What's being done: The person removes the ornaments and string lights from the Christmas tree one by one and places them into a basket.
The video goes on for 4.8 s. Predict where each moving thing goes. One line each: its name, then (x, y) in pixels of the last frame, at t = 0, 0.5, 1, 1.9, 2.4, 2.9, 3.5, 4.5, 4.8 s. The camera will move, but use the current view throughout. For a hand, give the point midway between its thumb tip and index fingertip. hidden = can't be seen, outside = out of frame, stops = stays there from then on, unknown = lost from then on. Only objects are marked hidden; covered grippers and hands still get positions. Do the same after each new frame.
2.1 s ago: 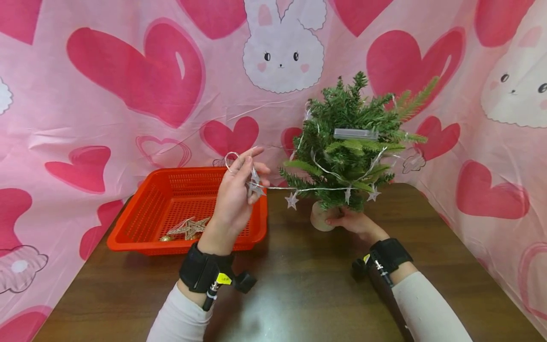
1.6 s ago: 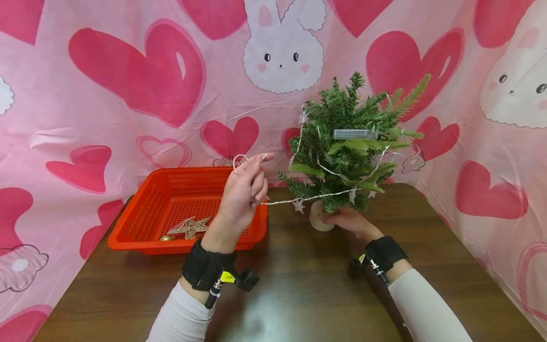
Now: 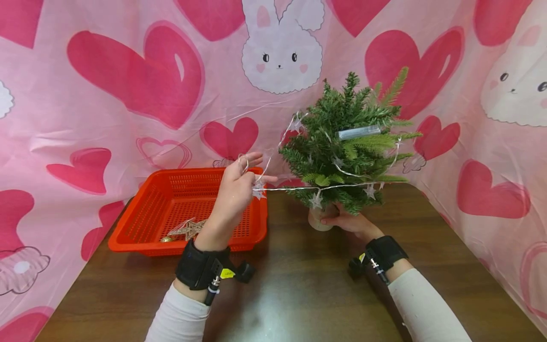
star string lights: (297, 188) (295, 182) (292, 178) (296, 177) (296, 171) (297, 170) (297, 171) (298, 174) (298, 175)
left hand: (258, 162) (271, 161) (261, 156) (281, 156) (266, 145) (267, 134) (265, 142) (272, 158) (268, 156)
right hand: (324, 207) (327, 211) (326, 212) (326, 219) (319, 212) stops

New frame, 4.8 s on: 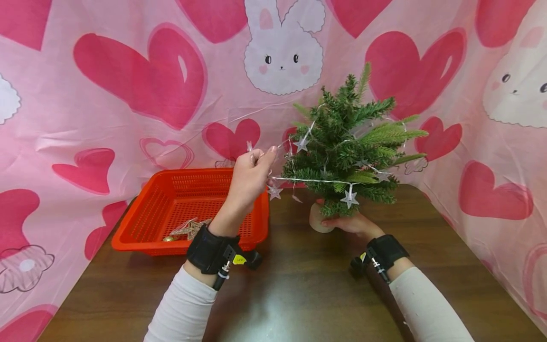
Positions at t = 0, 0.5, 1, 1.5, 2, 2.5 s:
star string lights: (301, 180) (301, 186) (303, 196) (302, 194) (294, 176) (293, 185)
left hand: (270, 161) (271, 177) (283, 192) (284, 177) (264, 150) (253, 131)

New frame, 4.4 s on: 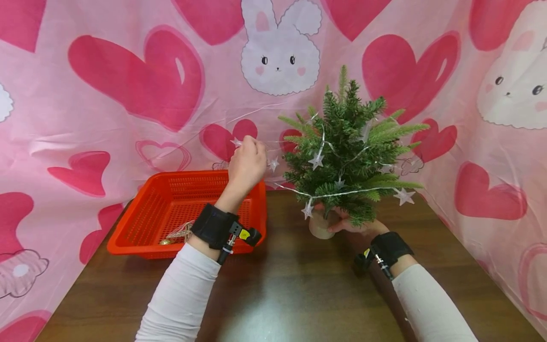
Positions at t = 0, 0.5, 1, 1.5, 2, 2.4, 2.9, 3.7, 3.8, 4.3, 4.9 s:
small artificial Christmas tree: (344, 156) (347, 157) (350, 158) (351, 157) (351, 157) (351, 157) (352, 157) (355, 159) stops
star string lights: (295, 190) (292, 187) (289, 184) (291, 180) (289, 183) (285, 182) (279, 191) (283, 177) (284, 178) (284, 166) (281, 178)
left hand: (259, 145) (255, 131) (260, 130) (263, 138) (271, 152) (269, 154) (268, 163) (280, 154) (282, 157) (276, 144) (274, 157)
right hand: (327, 223) (325, 220) (317, 217) (323, 216) (320, 218) (322, 218) (323, 221) (321, 218) (321, 219) (319, 218) (322, 222)

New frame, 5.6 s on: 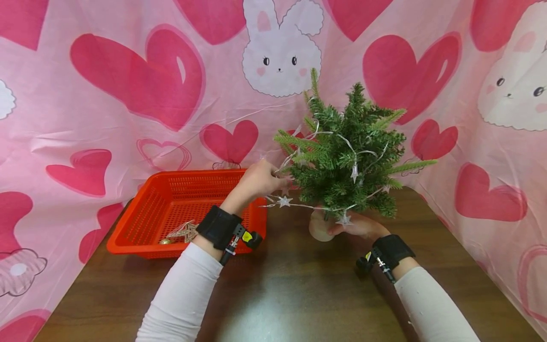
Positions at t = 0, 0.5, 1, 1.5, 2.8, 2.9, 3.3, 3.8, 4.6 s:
star string lights: (285, 200) (278, 173) (279, 172) (274, 180) (273, 179) (273, 179) (273, 171) (280, 181) (286, 179)
left hand: (287, 186) (277, 146) (267, 143) (265, 148) (237, 133) (238, 133) (246, 124) (273, 150) (271, 143)

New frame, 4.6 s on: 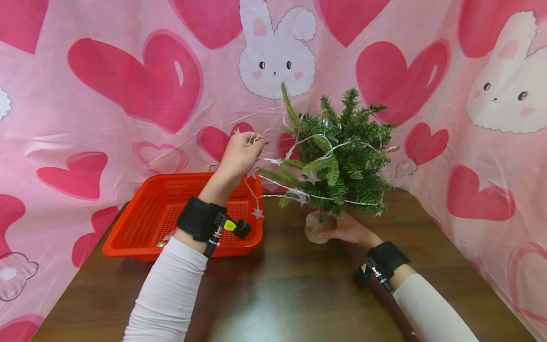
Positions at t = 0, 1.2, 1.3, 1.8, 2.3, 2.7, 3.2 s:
star string lights: (280, 181) (274, 166) (270, 168) (264, 150) (277, 145) (281, 145) (285, 135)
left hand: (264, 145) (250, 112) (246, 116) (259, 102) (267, 82) (266, 78) (288, 67)

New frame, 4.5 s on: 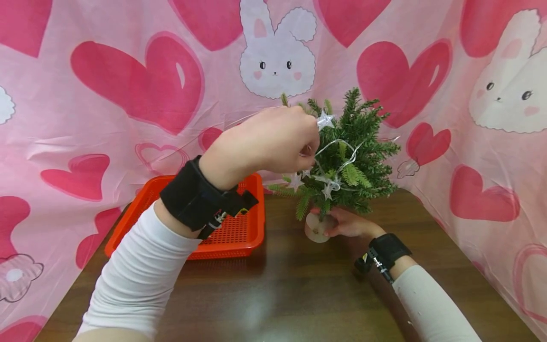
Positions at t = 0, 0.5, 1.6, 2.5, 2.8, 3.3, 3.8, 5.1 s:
star string lights: (315, 163) (323, 166) (332, 146) (343, 147) (347, 145) (345, 141) (337, 151) (326, 165)
left hand: (304, 159) (332, 149) (350, 113) (361, 118) (361, 110) (364, 113) (343, 179) (328, 183)
right hand: (324, 230) (323, 226) (323, 226) (322, 225) (316, 223) (314, 224) (319, 219) (319, 224)

